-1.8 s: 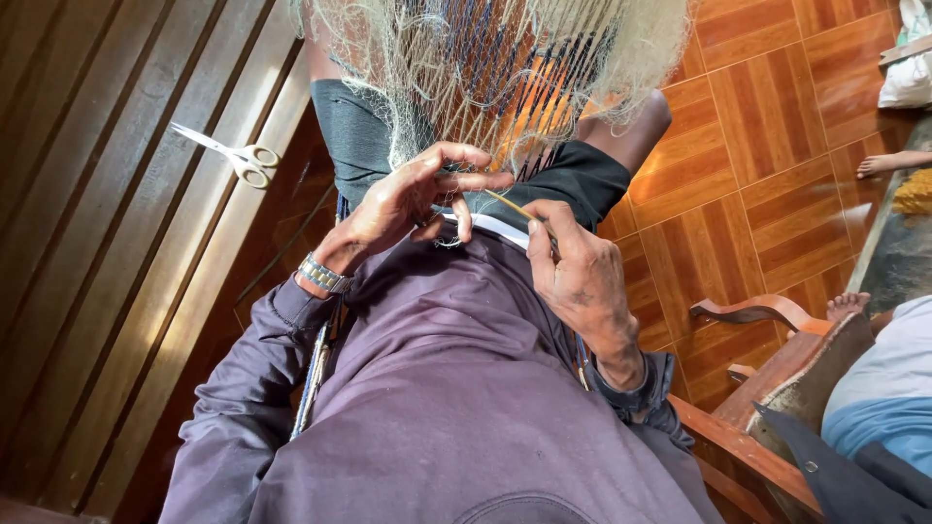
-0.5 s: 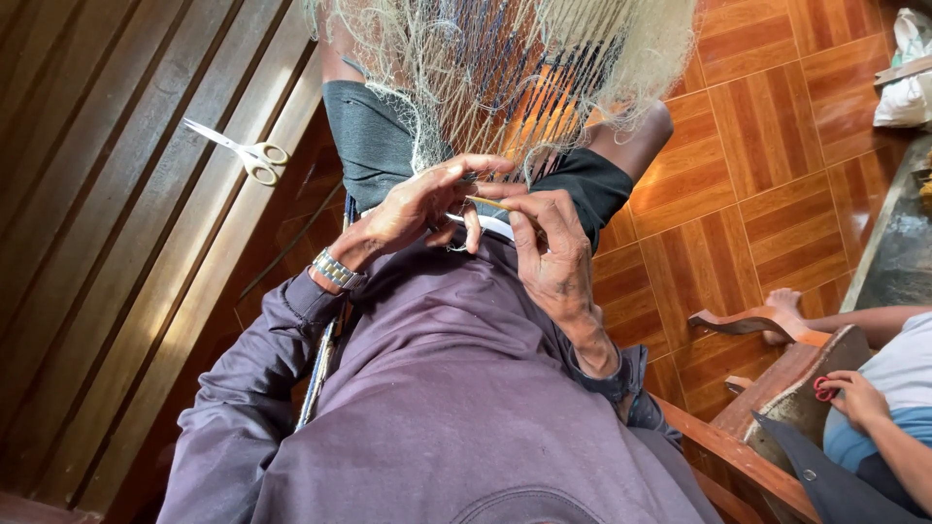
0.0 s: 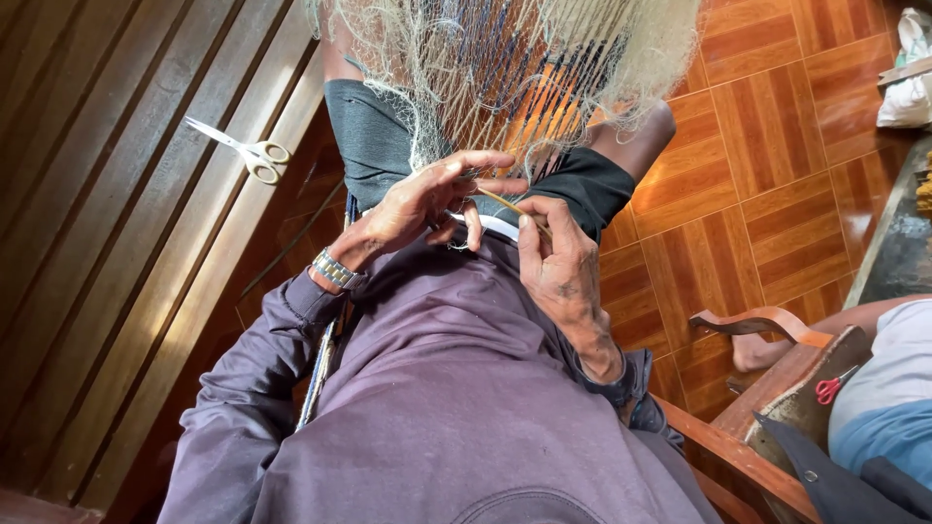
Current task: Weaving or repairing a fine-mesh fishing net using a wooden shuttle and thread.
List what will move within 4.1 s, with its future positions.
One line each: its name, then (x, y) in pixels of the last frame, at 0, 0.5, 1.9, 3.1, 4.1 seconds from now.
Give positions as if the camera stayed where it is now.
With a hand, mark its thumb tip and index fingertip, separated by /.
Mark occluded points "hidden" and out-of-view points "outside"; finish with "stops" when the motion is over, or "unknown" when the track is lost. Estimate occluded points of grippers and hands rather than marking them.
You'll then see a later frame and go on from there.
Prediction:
wooden netting shuttle: (515, 210) (505, 207) (573, 275) (503, 320) (598, 263)
left hand: (459, 166)/(512, 156) (466, 171)/(518, 163) (452, 153)/(491, 147) (448, 148)/(495, 121) (441, 145)/(485, 124)
right hand: (527, 217)/(520, 204) (521, 212)/(511, 199) (590, 259)/(574, 243) (477, 326)/(485, 337) (595, 264)/(574, 258)

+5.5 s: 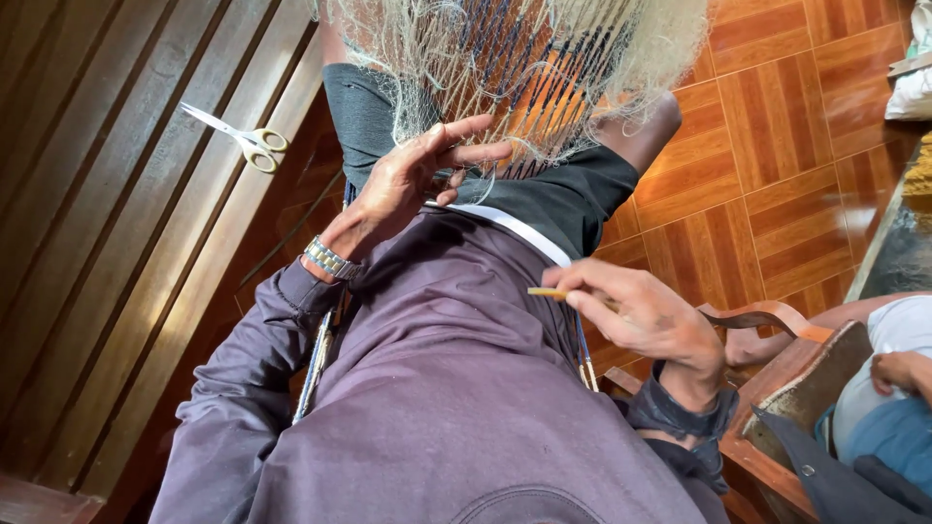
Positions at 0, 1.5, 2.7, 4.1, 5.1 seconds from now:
wooden netting shuttle: (568, 295) (515, 205) (503, 201) (594, 251) (520, 321)
left hand: (440, 130)/(488, 119) (447, 137)/(496, 118) (457, 149)/(507, 134) (451, 132)/(503, 114) (434, 125)/(481, 101)
right hand: (574, 292)/(559, 296) (527, 210)/(519, 203) (505, 203)/(513, 176) (592, 234)/(583, 226) (506, 319)/(493, 311)

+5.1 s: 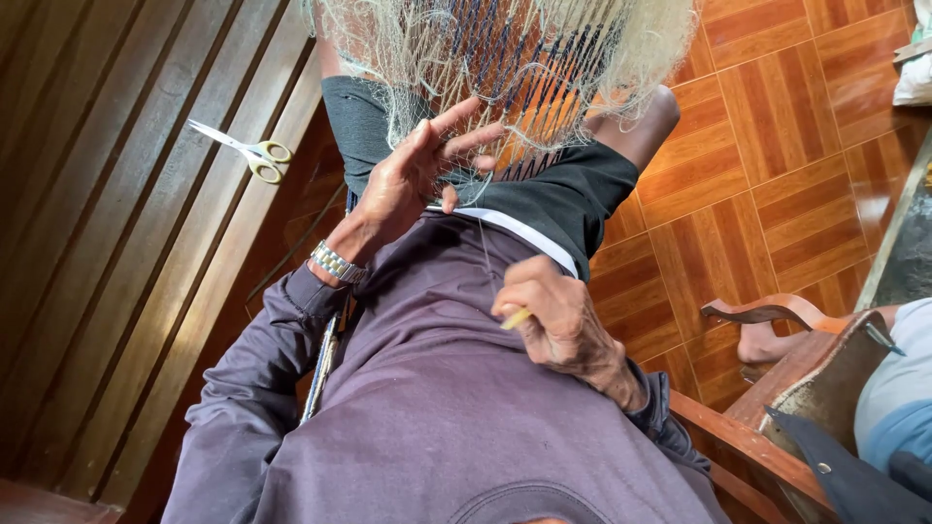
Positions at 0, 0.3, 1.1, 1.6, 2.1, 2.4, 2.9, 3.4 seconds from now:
wooden netting shuttle: (518, 316) (539, 292) (524, 226) (540, 218) (540, 218) (543, 224) (597, 227) (528, 216)
left hand: (427, 127)/(473, 102) (429, 124)/(475, 102) (439, 132)/(486, 108) (444, 138)/(471, 132) (481, 209)/(483, 196) (476, 193)/(478, 193) (461, 185)/(472, 158) (464, 188)/(465, 175)
right hand: (504, 314)/(492, 308) (543, 298)/(516, 307) (505, 197)/(487, 191) (505, 193)/(499, 190) (511, 189)/(504, 189) (538, 186)/(512, 183) (614, 205)/(574, 200) (528, 216)/(523, 209)

